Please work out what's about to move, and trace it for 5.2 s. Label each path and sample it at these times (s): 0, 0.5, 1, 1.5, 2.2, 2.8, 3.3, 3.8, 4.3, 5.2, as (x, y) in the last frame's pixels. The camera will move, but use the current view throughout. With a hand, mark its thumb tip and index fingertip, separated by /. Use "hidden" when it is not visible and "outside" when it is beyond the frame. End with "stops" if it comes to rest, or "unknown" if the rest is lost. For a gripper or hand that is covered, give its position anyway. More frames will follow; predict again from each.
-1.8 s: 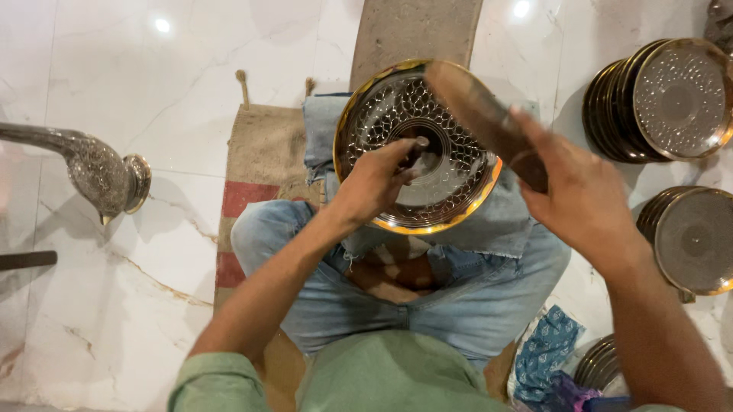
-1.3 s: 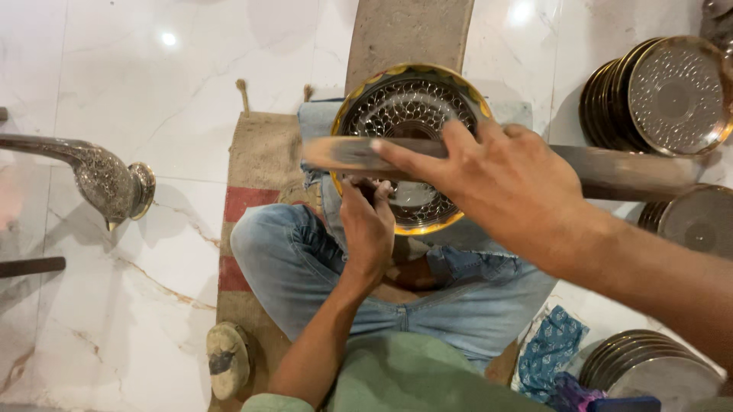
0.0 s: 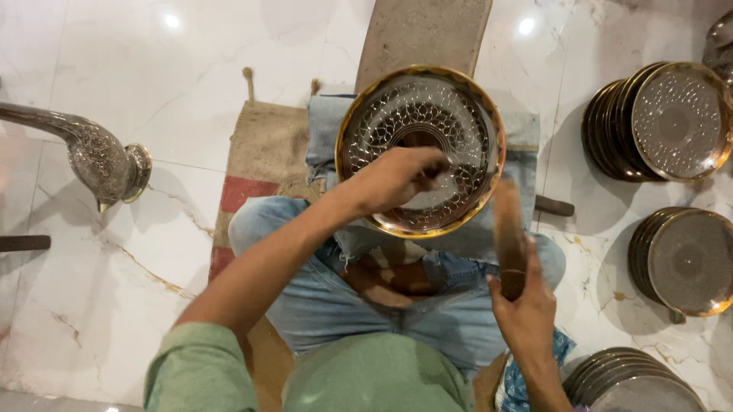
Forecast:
long wooden striking stick: (512, 257) (552, 189) (499, 163) (507, 194) (496, 193) (542, 308) (518, 335) (510, 296) (502, 172) (552, 226)
small metal chisel: (433, 169) (426, 165) (392, 165) (364, 205) (362, 178) (457, 221) (457, 231) (440, 183) (385, 183) (446, 200)
left hand: (435, 183)/(452, 163) (414, 185)/(433, 153) (396, 182)/(394, 160) (376, 194)/(356, 178) (387, 171)/(373, 166) (439, 234)/(477, 225) (436, 240)/(471, 238) (444, 200)/(457, 178) (402, 194)/(386, 173) (435, 218)/(452, 194)
right hand: (490, 280)/(533, 237) (523, 211)/(562, 162) (501, 182)/(473, 112) (449, 199)/(366, 164) (466, 208)/(523, 172) (512, 312)/(531, 301) (482, 330)/(510, 310) (492, 302)/(511, 268) (485, 191)/(506, 127) (513, 247)/(552, 201)

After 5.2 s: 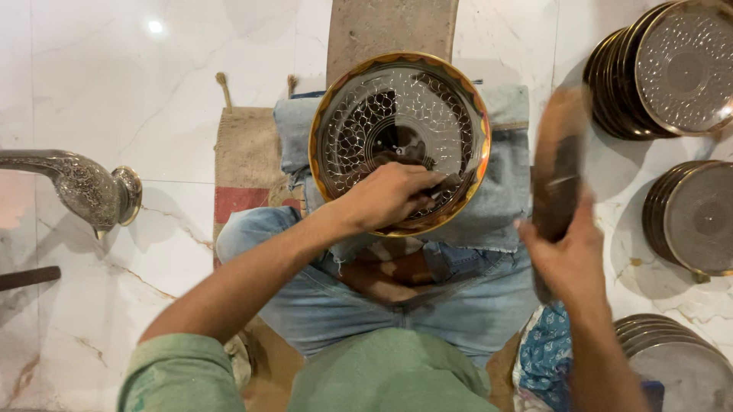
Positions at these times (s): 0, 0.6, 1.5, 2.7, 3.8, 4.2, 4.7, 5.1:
long wooden striking stick: (555, 200) (508, 303) (534, 251) (531, 165) (581, 269) (554, 216) (545, 178) (500, 135)
small metal chisel: (441, 185) (444, 232) (446, 202) (412, 175) (458, 207) (439, 183) (374, 190) (364, 191)
left hand: (431, 205)/(446, 178) (423, 239)/(452, 236) (433, 218)/(455, 201) (410, 190)/(423, 164) (440, 217)/(474, 202) (431, 202)/(451, 171) (396, 192)/(377, 184) (385, 191)/(371, 185)
right hand: (517, 226)/(553, 173) (478, 299)/(519, 282) (505, 266)/(552, 230) (529, 189)/(500, 130) (521, 263)/(587, 243) (525, 246)/(547, 189) (513, 185)/(479, 121) (467, 153)/(412, 86)

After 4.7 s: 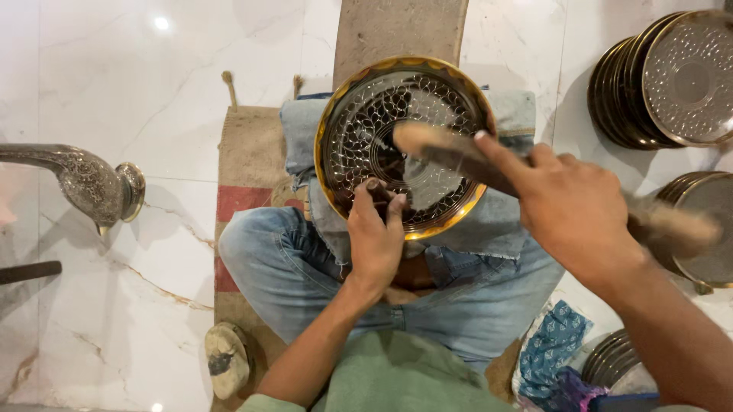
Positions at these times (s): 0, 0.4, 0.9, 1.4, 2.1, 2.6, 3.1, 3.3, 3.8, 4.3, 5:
long wooden striking stick: (550, 185) (507, 142) (542, 169) (531, 268) (556, 243) (552, 176) (491, 130) (548, 147) (551, 189) (556, 251) (584, 264)
small metal chisel: (378, 192) (368, 193) (412, 177) (449, 209) (458, 200) (397, 178) (372, 189) (371, 195) (418, 172) (449, 198) (454, 189)
left hand: (400, 195)/(381, 187) (389, 194)/(374, 188) (416, 195)/(418, 169) (439, 224)/(467, 206) (440, 214)/(469, 192) (407, 188)/(401, 166) (393, 190)/(378, 187) (393, 190)/(378, 181) (422, 189)/(426, 165) (437, 215)/(454, 193) (437, 206)/(472, 183)
right hand: (518, 191)/(485, 127) (473, 159)/(420, 91) (545, 205)/(519, 145) (498, 279)/(545, 246) (517, 254)/(569, 216) (522, 184)/(490, 116) (473, 149)/(444, 70) (486, 163)/(421, 102) (546, 201)/(516, 138) (508, 257)/(557, 223) (542, 272)/(598, 243)

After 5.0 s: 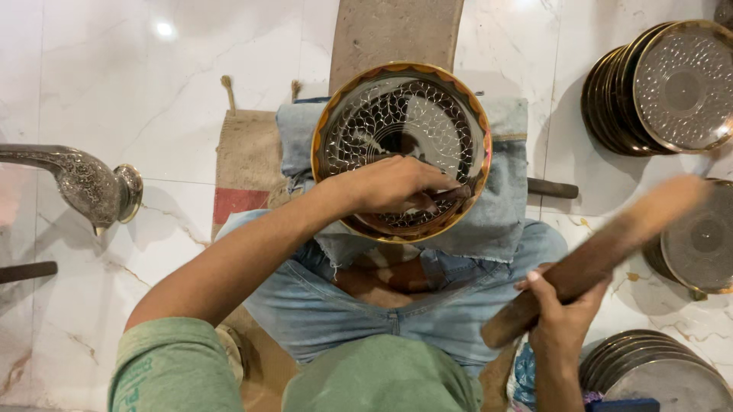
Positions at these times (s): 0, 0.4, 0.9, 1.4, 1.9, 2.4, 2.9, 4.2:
long wooden striking stick: (578, 269) (543, 218) (530, 171) (459, 137) (565, 173) (555, 200) (527, 274) (534, 185)
small metal chisel: (449, 193) (432, 180) (379, 178) (362, 190) (385, 179) (427, 179) (450, 191) (371, 188)
left hand: (432, 210)/(467, 188) (429, 200)/(444, 172) (393, 187)/(385, 182) (386, 189)/(372, 186) (393, 182)/(392, 176) (426, 198)/(431, 173) (433, 207)/(469, 184) (389, 183)/(375, 174)
right hand: (537, 276)/(592, 248) (529, 233)/(560, 172) (527, 182)/(455, 128) (453, 167)/(427, 76) (529, 177)/(466, 119) (540, 233)/(536, 176) (494, 282)/(562, 249) (483, 190)/(398, 144)

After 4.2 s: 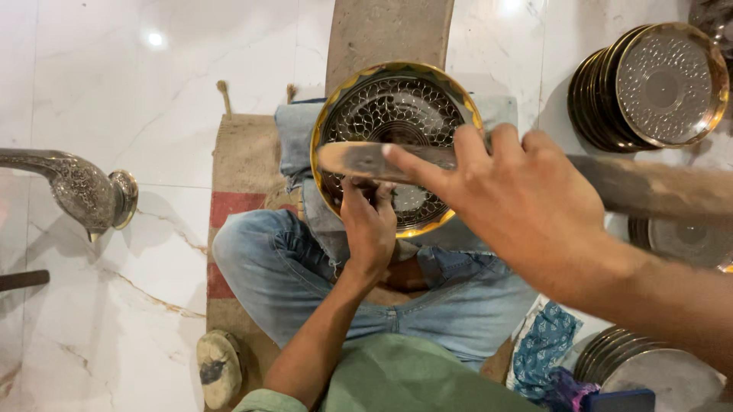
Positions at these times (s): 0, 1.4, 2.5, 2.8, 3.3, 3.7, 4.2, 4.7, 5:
long wooden striking stick: (527, 177) (532, 170) (472, 208) (503, 171) (590, 206) (576, 243) (538, 238) (549, 224) (509, 259)
small metal chisel: (368, 188) (399, 152) (259, 205) (260, 219) (368, 157) (367, 163) (443, 157) (452, 178) (454, 196)
left hand: (385, 183)/(371, 174) (403, 172)/(401, 137) (274, 200)/(257, 193) (279, 215)/(261, 209) (388, 166)/(372, 142) (385, 173)/(372, 153) (437, 179)/(454, 140) (438, 193)/(469, 172) (432, 205)/(471, 196)
right hand: (478, 184)/(395, 141) (518, 181)/(511, 115) (442, 220)/(495, 178) (473, 180)/(530, 131) (496, 210)/(556, 166) (486, 220)/(539, 192) (494, 258)/(546, 220) (513, 239)/(565, 201) (485, 274)/(528, 240)

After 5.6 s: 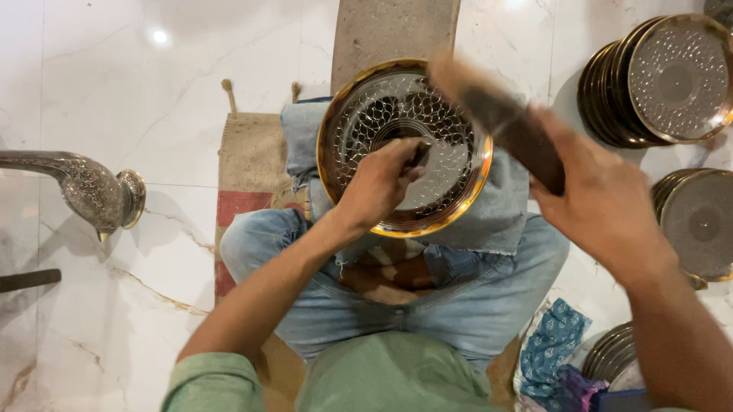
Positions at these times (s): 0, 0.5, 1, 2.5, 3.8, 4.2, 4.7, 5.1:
long wooden striking stick: (544, 166) (552, 177) (604, 165) (501, 153) (519, 231) (528, 212) (522, 162) (494, 155)
small metal chisel: (417, 154) (390, 159) (438, 157) (388, 162) (447, 182) (433, 174) (379, 174) (393, 166)
left hand: (420, 171)/(424, 145) (402, 165)/(392, 152) (435, 177)/(446, 146) (400, 175)/(391, 163) (435, 198)/(460, 170) (422, 189)/(445, 162) (394, 182)/(384, 172) (407, 178)/(395, 154)
right hand: (531, 181)/(539, 103) (540, 180)/(484, 124) (549, 184)/(631, 135) (506, 176)/(468, 94) (516, 246)/(537, 206) (520, 230)/(540, 184) (497, 158)/(437, 122) (482, 167)/(501, 105)

